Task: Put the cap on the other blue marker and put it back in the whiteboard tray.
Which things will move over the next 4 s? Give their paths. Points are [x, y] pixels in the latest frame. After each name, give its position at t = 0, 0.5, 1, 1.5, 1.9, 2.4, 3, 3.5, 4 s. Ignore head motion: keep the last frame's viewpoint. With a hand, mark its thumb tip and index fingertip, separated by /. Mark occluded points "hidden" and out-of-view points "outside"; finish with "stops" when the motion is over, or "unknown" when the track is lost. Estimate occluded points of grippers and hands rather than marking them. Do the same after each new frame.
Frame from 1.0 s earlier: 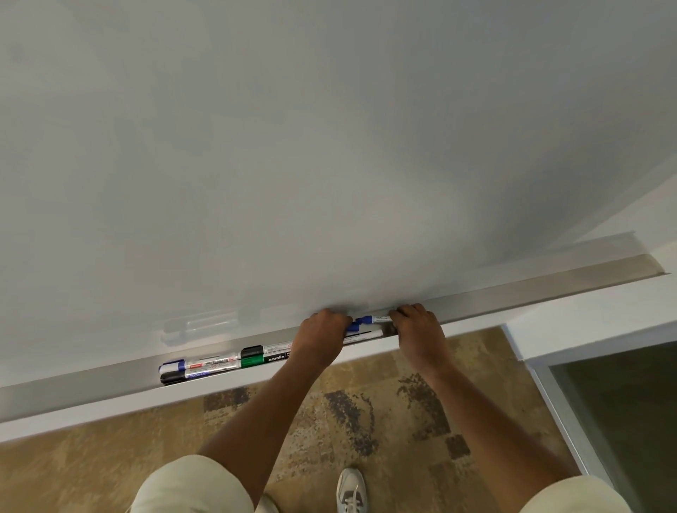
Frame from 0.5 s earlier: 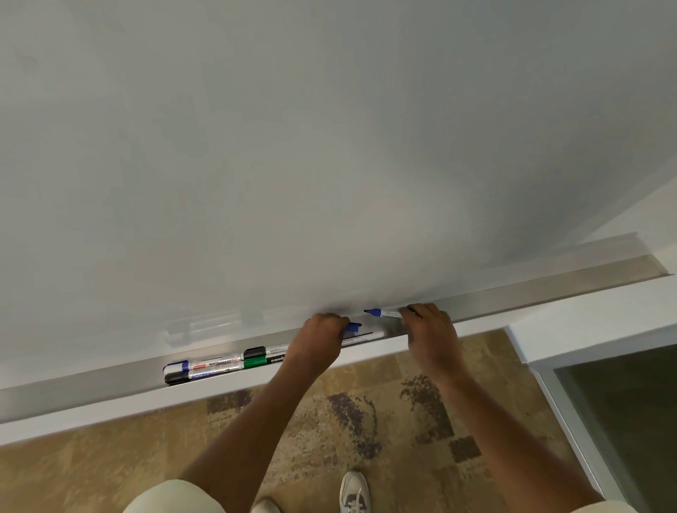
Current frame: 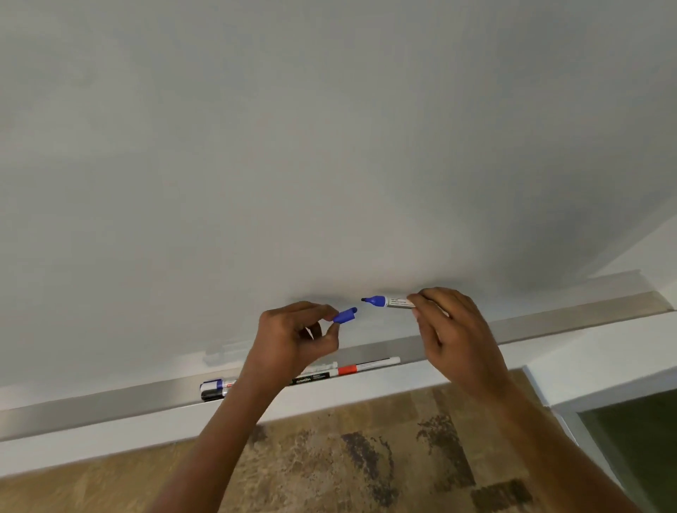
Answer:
blue whiteboard marker with white barrel: [402, 303] [364, 310] [348, 340] [339, 345] [337, 341] [351, 319] [374, 344] [372, 352] [372, 355]
blue marker cap: [345, 315] [290, 315] [281, 352] [282, 353] [287, 346] [311, 322] [350, 347] [352, 354] [351, 359]
left hand: [335, 331]/[338, 319] [275, 331]/[280, 317] [261, 367]/[270, 348] [260, 356]/[273, 336] [264, 355]/[274, 337] [299, 330]/[298, 313] [341, 350]/[343, 339] [345, 353]/[350, 348] [349, 358]/[352, 360]
right hand: [418, 318]/[414, 296] [393, 325]/[379, 299] [381, 356]/[363, 328] [365, 358]/[350, 332] [367, 351]/[347, 324] [376, 329]/[363, 304] [403, 345]/[391, 335] [400, 353]/[391, 349] [404, 353]/[389, 350]

